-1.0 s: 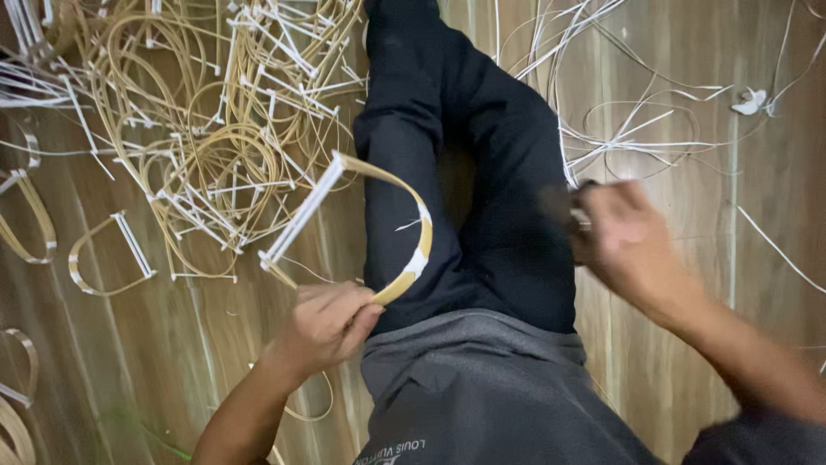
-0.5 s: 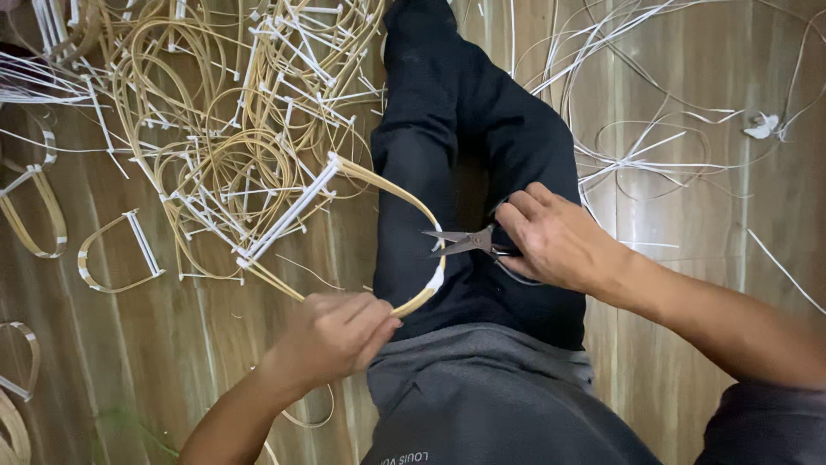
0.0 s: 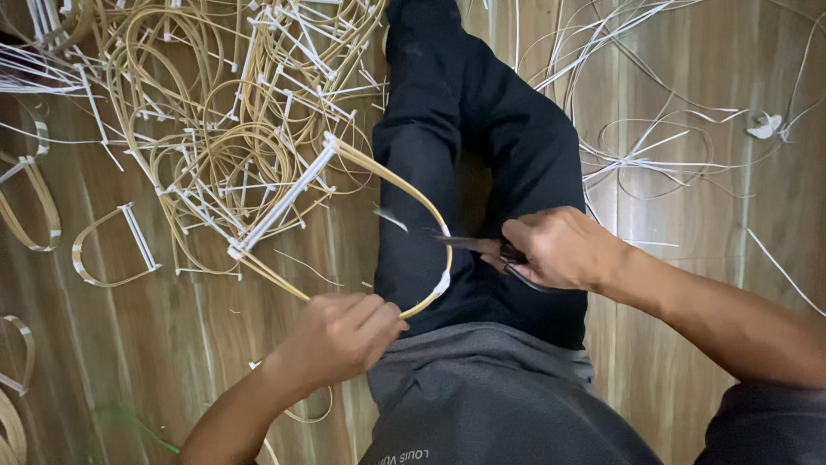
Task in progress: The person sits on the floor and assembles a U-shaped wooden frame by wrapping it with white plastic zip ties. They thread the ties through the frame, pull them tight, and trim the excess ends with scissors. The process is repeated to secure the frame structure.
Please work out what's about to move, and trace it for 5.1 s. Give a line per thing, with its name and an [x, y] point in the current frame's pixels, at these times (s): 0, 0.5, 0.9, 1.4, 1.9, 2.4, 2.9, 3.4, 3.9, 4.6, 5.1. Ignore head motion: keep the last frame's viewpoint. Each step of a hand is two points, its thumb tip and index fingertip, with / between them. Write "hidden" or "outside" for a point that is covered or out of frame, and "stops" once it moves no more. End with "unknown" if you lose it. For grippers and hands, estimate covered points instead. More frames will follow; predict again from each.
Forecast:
U-shaped wooden frame with white crossbars: [346, 230] [444, 296] [465, 282] [473, 281] [478, 287] [472, 287] [313, 233] [298, 229] [327, 228] [351, 201] [364, 209]
metal scissors: [490, 247] [600, 265] hidden hidden hidden hidden hidden hidden hidden hidden hidden
white plastic tie strip: [643, 243] [643, 243] [643, 243] [643, 243] [643, 243] [643, 243] [624, 239] [638, 231] [604, 230] [481, 226] [466, 217]
left hand: [397, 327]/[382, 325] [351, 280]/[363, 284] [380, 251]/[393, 272] [387, 250]/[400, 267] [390, 244]/[401, 266] [388, 254]/[395, 269] [218, 288]/[255, 305] [218, 299]/[261, 307] [297, 278]/[307, 285] [334, 247]/[348, 266] [367, 258]/[368, 264]
right hand: [497, 262]/[525, 246] [592, 256]/[587, 251] [559, 294]/[563, 292] [555, 285]/[558, 284] [642, 242]/[646, 247] [652, 216]/[652, 226] [638, 223]/[638, 234] [679, 211]/[678, 210] [794, 144]/[800, 148] [387, 259]/[367, 237] [379, 278]/[385, 271]

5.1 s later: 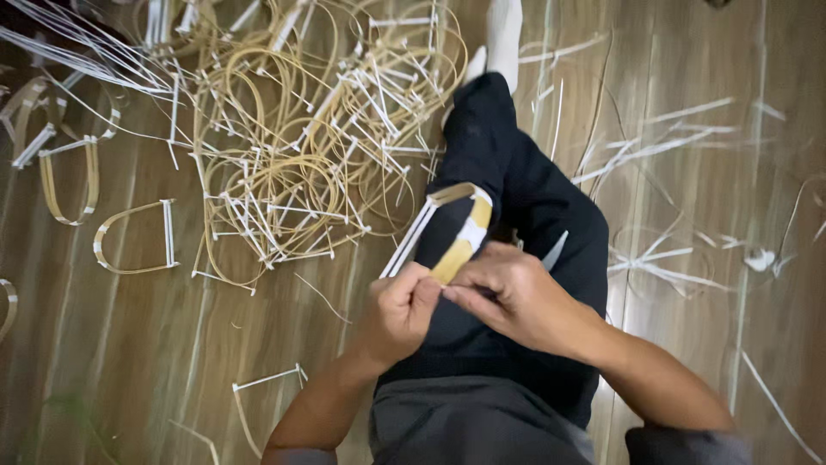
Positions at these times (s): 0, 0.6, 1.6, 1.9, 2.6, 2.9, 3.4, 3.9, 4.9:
U-shaped wooden frame with white crossbars: [443, 235] [450, 232] [480, 244] [489, 249] [495, 251] [499, 251] [493, 247] stops
white plastic tie strip: [552, 254] [449, 278] [509, 296] [513, 297] [511, 297] [512, 297] [476, 289] [511, 294] [477, 287]
left hand: [436, 278]/[432, 286] [431, 277]/[432, 282] [447, 280]/[443, 292] [447, 277]/[444, 300] [447, 278]/[449, 295] [447, 280]/[448, 297] [457, 283]/[458, 296] stops
right hand: [451, 296]/[457, 291] [469, 292]/[470, 291] [479, 295]/[493, 301] [481, 295]/[494, 301] [485, 297]/[498, 300] [485, 297]/[491, 296] [491, 298]/[501, 297] [489, 296]/[501, 300] [493, 295]/[494, 292]

